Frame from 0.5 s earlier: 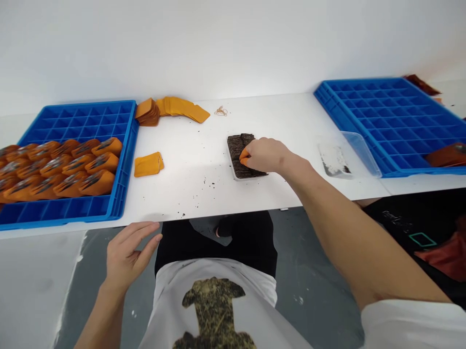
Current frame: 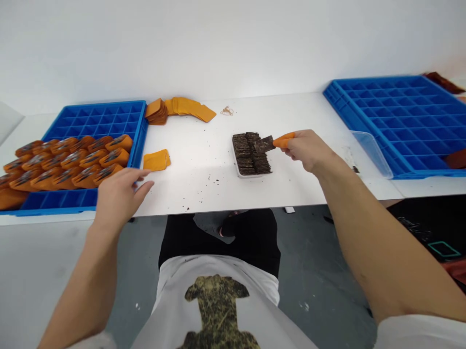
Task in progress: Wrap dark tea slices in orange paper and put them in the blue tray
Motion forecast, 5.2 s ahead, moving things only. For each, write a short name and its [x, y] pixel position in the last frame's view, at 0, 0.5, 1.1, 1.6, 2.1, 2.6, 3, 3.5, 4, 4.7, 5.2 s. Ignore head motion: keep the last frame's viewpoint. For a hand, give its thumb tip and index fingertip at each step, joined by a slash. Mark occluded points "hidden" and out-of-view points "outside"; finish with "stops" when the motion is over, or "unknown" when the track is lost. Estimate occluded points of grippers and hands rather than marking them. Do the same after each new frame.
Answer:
orange paper pouch: [156, 161] [161, 158] [160, 158] [165, 174] [178, 209] [184, 213] [174, 211] [178, 217] [167, 227] [177, 217] [179, 213]
dark tea slice: [265, 144] [267, 150] [291, 154] [265, 169] [202, 200] [195, 222] [205, 208] [191, 230] [181, 212] [181, 232] [183, 225]
left hand: [151, 181]/[150, 174] [155, 170]/[156, 164] [151, 163]/[153, 165] unknown
right hand: [273, 147]/[275, 148] [270, 154]/[281, 152] [291, 163]/[305, 160] [269, 180]/[286, 172] [205, 207]/[206, 202] [204, 222]/[208, 228] [212, 216]/[218, 220] [195, 238]/[202, 235] [185, 221]/[192, 218] [199, 233]/[192, 244] [209, 227]/[225, 255]

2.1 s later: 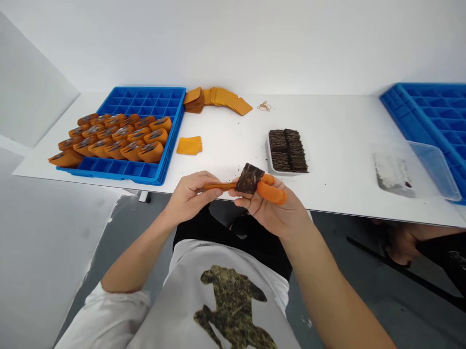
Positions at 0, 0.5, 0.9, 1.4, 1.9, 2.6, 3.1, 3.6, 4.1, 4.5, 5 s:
orange paper pouch: [220, 186] [219, 193] [211, 189] [213, 195] [208, 200] [214, 195] [214, 192] [221, 197] [221, 198] [215, 196] [179, 196]
dark tea slice: [250, 179] [245, 195] [257, 185] [246, 199] [229, 186] [229, 202] [224, 200] hidden hidden hidden hidden
left hand: [225, 190]/[223, 192] [221, 197]/[207, 205] [211, 195]/[207, 205] [215, 200]/[203, 210] [209, 205]/[206, 209] [211, 202]/[206, 207] [206, 198]/[209, 200] [214, 204]/[214, 201] [208, 204]/[207, 205] [204, 201]/[206, 201] [172, 197]/[175, 197]
right hand: [256, 184]/[250, 183] [255, 197]/[261, 201] [263, 193]/[271, 196] [249, 207]/[258, 205] [237, 192]/[236, 194] [247, 206]/[242, 213] [254, 204]/[266, 233] [243, 197]/[234, 195] [244, 194]/[232, 198] [239, 194]/[231, 201] [194, 193]/[193, 199]

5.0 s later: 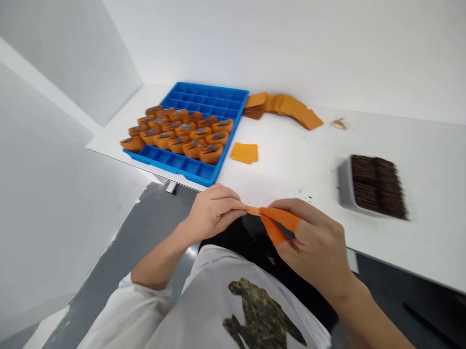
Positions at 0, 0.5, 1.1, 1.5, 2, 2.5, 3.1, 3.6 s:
orange paper pouch: [252, 210] [130, 140] [134, 143] [135, 142] [135, 141] [129, 142] hidden hidden
left hand: [243, 210]/[244, 210] [119, 139]/[125, 140] [126, 142]/[130, 144] [129, 140]/[135, 141] [129, 138]/[134, 139] [137, 145]/[129, 129] [150, 152]/[138, 134] [248, 164]/[256, 147]
right hand: [271, 213]/[266, 218] [262, 202]/[260, 201] [270, 194]/[269, 192] [270, 196]/[269, 192] [275, 197]/[274, 195] [279, 199]/[277, 198] [307, 212]/[304, 210] [445, 257]/[436, 251]

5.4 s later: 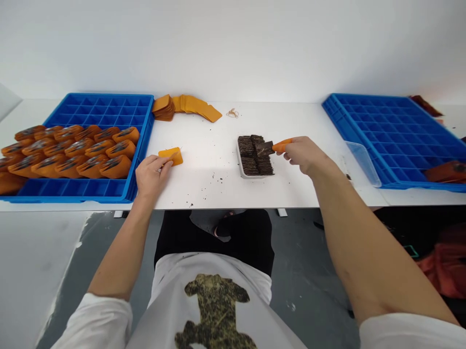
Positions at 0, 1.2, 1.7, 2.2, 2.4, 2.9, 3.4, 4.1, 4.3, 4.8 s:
orange paper pouch: [169, 154] [187, 193] [189, 203] [194, 205] [186, 202] [186, 211] [196, 208] [198, 206] [197, 206] [203, 210]
dark tea slice: [264, 148] [221, 203] [193, 225] [203, 204] [206, 197] [213, 207] [212, 217] [206, 214] [207, 213] hidden
left hand: [169, 161]/[170, 160] [200, 205]/[178, 213] [202, 223]/[182, 220] [196, 218]/[184, 220] [182, 209]/[178, 219] [187, 214]/[189, 217] [190, 214]/[186, 219] [187, 212]/[190, 213] [187, 212]/[190, 213] [195, 217]/[196, 214]
right hand: [273, 151]/[276, 152] [240, 202]/[243, 213] [209, 222]/[207, 234] unknown

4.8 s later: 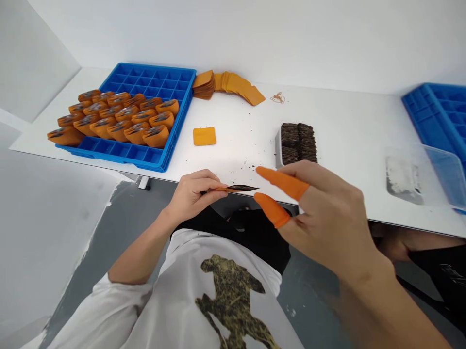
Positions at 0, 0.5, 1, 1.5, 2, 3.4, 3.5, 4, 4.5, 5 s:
orange paper pouch: [237, 188] [240, 188] [225, 187] [6, 110] [55, 127] hidden hidden hidden hidden hidden
dark tea slice: hidden hidden hidden hidden hidden hidden hidden hidden [314, 130] [333, 138]
left hand: [228, 193]/[229, 191] [227, 191]/[226, 191] [219, 191]/[220, 191] outside [49, 132]/[51, 133] [99, 161]/[95, 143] [138, 178]/[139, 162] [212, 174]/[215, 175] [208, 144]/[208, 133] [214, 131]/[206, 138]
right hand: [260, 189]/[261, 196] [266, 189]/[256, 194] [248, 192]/[246, 209] [207, 180]/[194, 167] [226, 184]/[225, 177] [300, 163]/[298, 168] [320, 150]/[314, 152] [296, 151]/[289, 149] [329, 134]/[322, 135] [336, 142]/[348, 145]

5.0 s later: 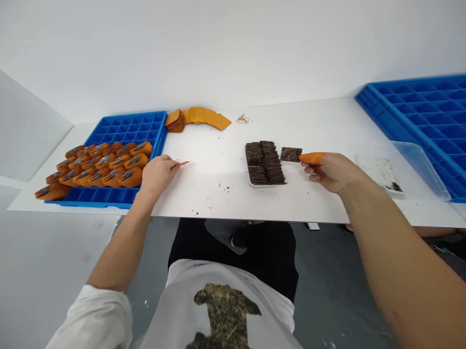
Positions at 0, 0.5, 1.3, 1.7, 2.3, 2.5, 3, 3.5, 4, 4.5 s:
orange paper pouch: [181, 164] [188, 206] [192, 221] [201, 215] [202, 213] [200, 219] [203, 218] [187, 223] [71, 193] [75, 190]
dark tea slice: [291, 154] [255, 186] [211, 211] [197, 239] [191, 223] hidden hidden hidden hidden hidden
left hand: [184, 165]/[180, 171] [189, 212]/[184, 217] [188, 226]/[183, 234] [193, 225]/[179, 232] [191, 224]/[187, 228] [191, 227]/[186, 228] [188, 227]/[187, 228] [171, 226]/[175, 226] [50, 202]/[59, 197] [62, 198]/[60, 192]
right hand: [293, 157]/[305, 159] [257, 194]/[274, 190] [214, 219]/[218, 214] [217, 235]/[195, 244] [221, 227]/[221, 254] [210, 225]/[203, 222] [218, 216]/[209, 219] [197, 223]/[193, 227] [195, 219]/[185, 218] [226, 211]/[220, 209]

